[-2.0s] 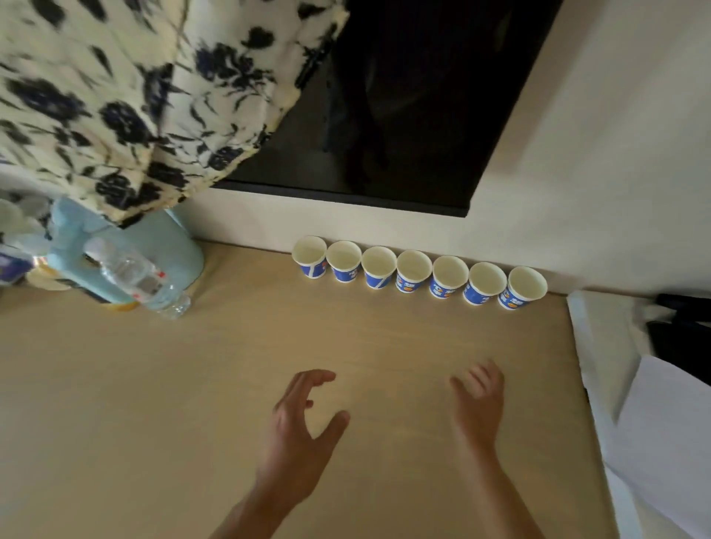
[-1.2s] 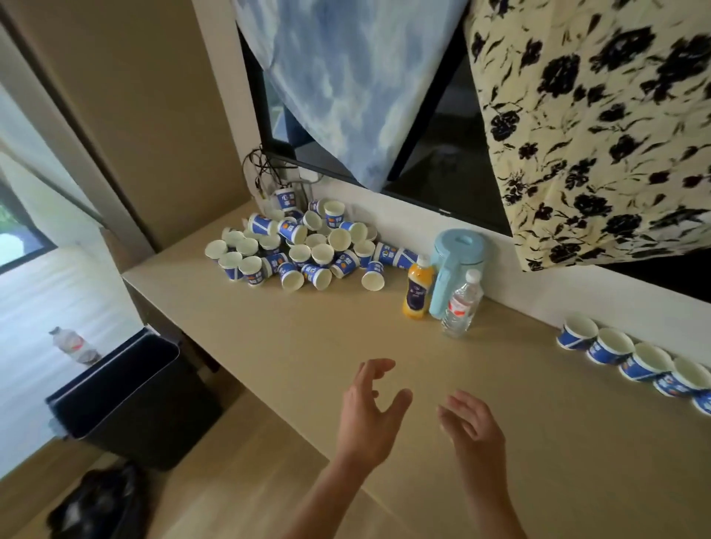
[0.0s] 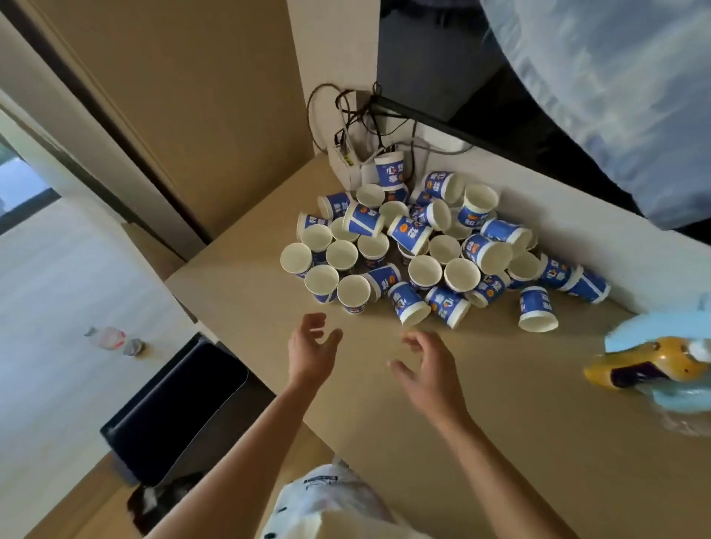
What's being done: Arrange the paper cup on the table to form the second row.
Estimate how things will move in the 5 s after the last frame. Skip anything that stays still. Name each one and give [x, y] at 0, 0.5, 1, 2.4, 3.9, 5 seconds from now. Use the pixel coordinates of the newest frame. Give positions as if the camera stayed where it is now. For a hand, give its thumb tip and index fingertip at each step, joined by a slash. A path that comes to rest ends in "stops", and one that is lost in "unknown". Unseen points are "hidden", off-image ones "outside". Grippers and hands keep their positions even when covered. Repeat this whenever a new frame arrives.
blue and white paper cup: [353, 293] [354, 290] [374, 325] [413, 400] outside outside
blue and white paper cup: [322, 283] [322, 283] [322, 283] [336, 294] outside outside
left hand: [339, 330]/[324, 319] [323, 327]/[317, 319] [332, 307]/[302, 290] [349, 312]/[328, 295] outside outside
right hand: [389, 365]/[398, 343] [360, 310]/[358, 304] [379, 326]/[393, 329] [403, 399]/[436, 387] outside outside

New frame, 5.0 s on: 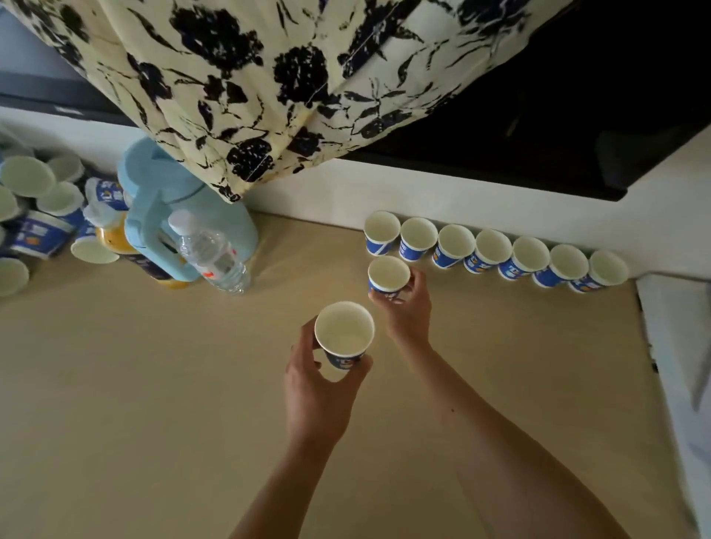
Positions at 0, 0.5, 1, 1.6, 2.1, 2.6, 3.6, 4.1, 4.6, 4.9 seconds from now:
blue and white paper cup: [388, 278] [375, 265] stops
blue and white paper cup: [344, 335] [348, 315] [353, 322] [442, 315] [418, 276] [413, 275] stops
left hand: [367, 360]/[336, 322] [372, 342]/[342, 306] [381, 351]/[339, 314] [427, 377]/[395, 319] [392, 371]/[372, 335] [390, 367]/[370, 333] outside outside outside outside
right hand: [371, 292]/[397, 274] [360, 278]/[384, 259] [402, 318]/[422, 303] [429, 332]/[442, 302] [402, 291]/[423, 269] [405, 311]/[439, 284] outside outside outside outside

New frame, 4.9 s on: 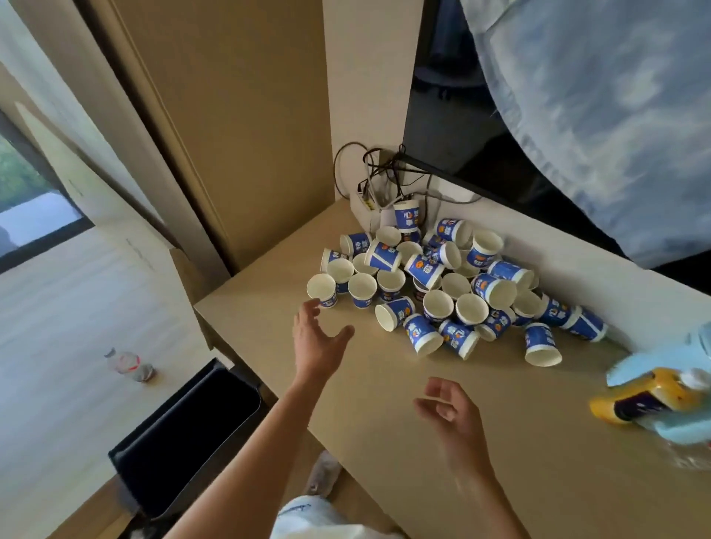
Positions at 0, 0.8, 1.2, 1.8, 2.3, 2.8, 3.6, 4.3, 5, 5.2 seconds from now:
blue and white paper cup: [383, 257] [378, 251] [379, 255] [435, 297] [595, 485] outside outside outside outside outside
blue and white paper cup: [322, 290] [324, 289] [315, 283] [361, 280] [520, 415] outside outside outside outside outside
left hand: [353, 327]/[321, 302] [339, 304]/[317, 275] [328, 297]/[311, 268] [374, 306]/[360, 270] [531, 452]/[516, 392] outside outside outside outside outside
right hand: [413, 410]/[423, 393] [376, 265]/[390, 228] [375, 270]/[380, 233] [413, 307]/[444, 285] [556, 481]/[623, 478] outside outside outside outside outside

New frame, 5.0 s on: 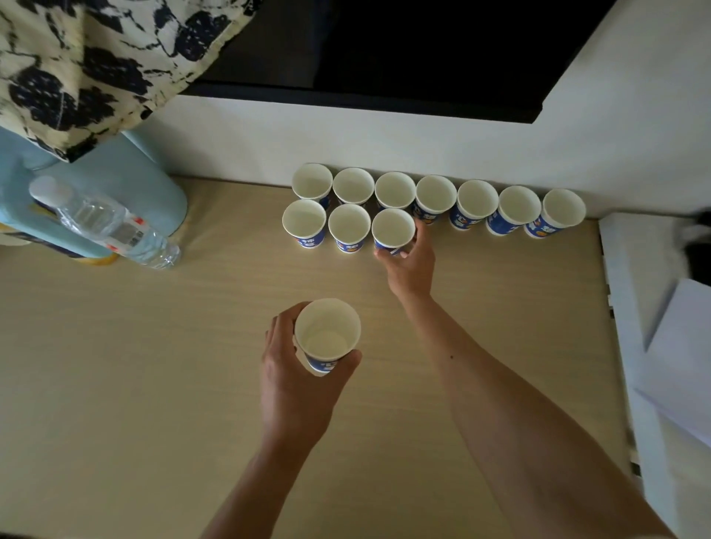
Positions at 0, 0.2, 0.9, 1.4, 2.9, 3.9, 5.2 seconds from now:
blue and white paper cup: [327, 335] [335, 331] [437, 302] [438, 248] [430, 239] stops
left hand: [358, 355]/[318, 308] [366, 352]/[320, 304] [446, 340]/[411, 275] [408, 361]/[375, 316] outside outside outside
right hand: [376, 249]/[405, 221] [384, 262]/[424, 227] [425, 334]/[434, 284] [418, 266]/[443, 247] outside/[25, 446] outside outside

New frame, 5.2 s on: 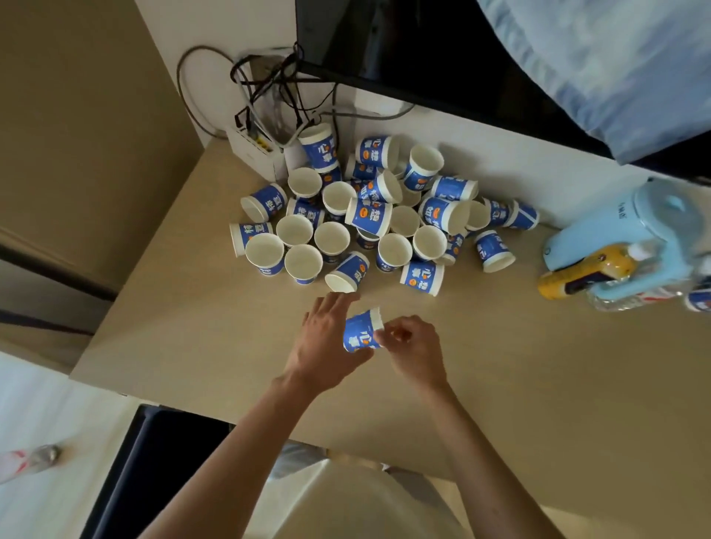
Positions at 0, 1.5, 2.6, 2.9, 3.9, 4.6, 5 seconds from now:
blue and white paper cup: [348, 272] [402, 320] outside outside outside outside outside
blue and white paper cup: [362, 330] [325, 316] outside outside outside outside outside
left hand: [370, 351]/[356, 298] [347, 333]/[323, 298] outside outside outside outside outside
right hand: [377, 334]/[383, 335] [382, 335]/[407, 309] outside outside outside outside outside

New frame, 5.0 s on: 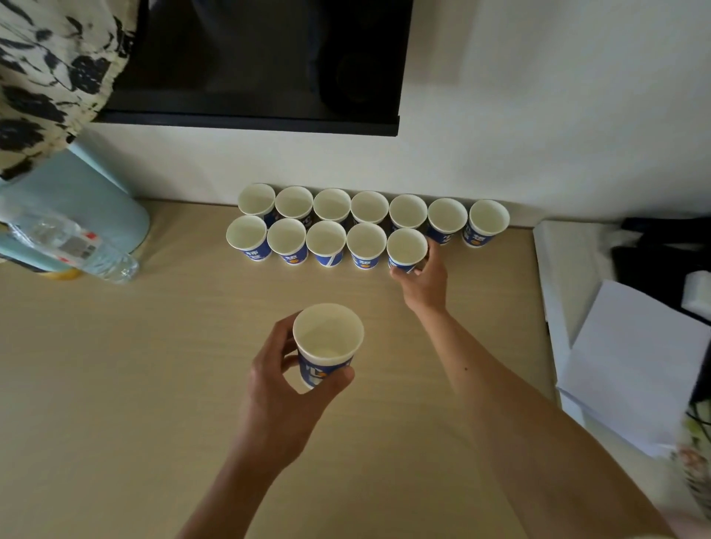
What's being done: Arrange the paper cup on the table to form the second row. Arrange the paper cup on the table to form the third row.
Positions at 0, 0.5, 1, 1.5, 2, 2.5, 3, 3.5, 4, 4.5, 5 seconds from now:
blue and white paper cup: [328, 342] [391, 312] [463, 275] [454, 261] [448, 256] [438, 259] [438, 259] hidden hidden hidden hidden
left hand: [352, 376]/[324, 316] [402, 347]/[377, 292] [426, 349]/[385, 284] [397, 360]/[364, 312] [385, 374]/[352, 323] [167, 446]/[152, 386] outside outside outside outside outside
right hand: [391, 268]/[415, 241] [390, 362]/[404, 302] [440, 300]/[464, 271] [436, 283]/[457, 257] [431, 280]/[457, 250] [288, 385]/[318, 346] outside outside outside outside outside

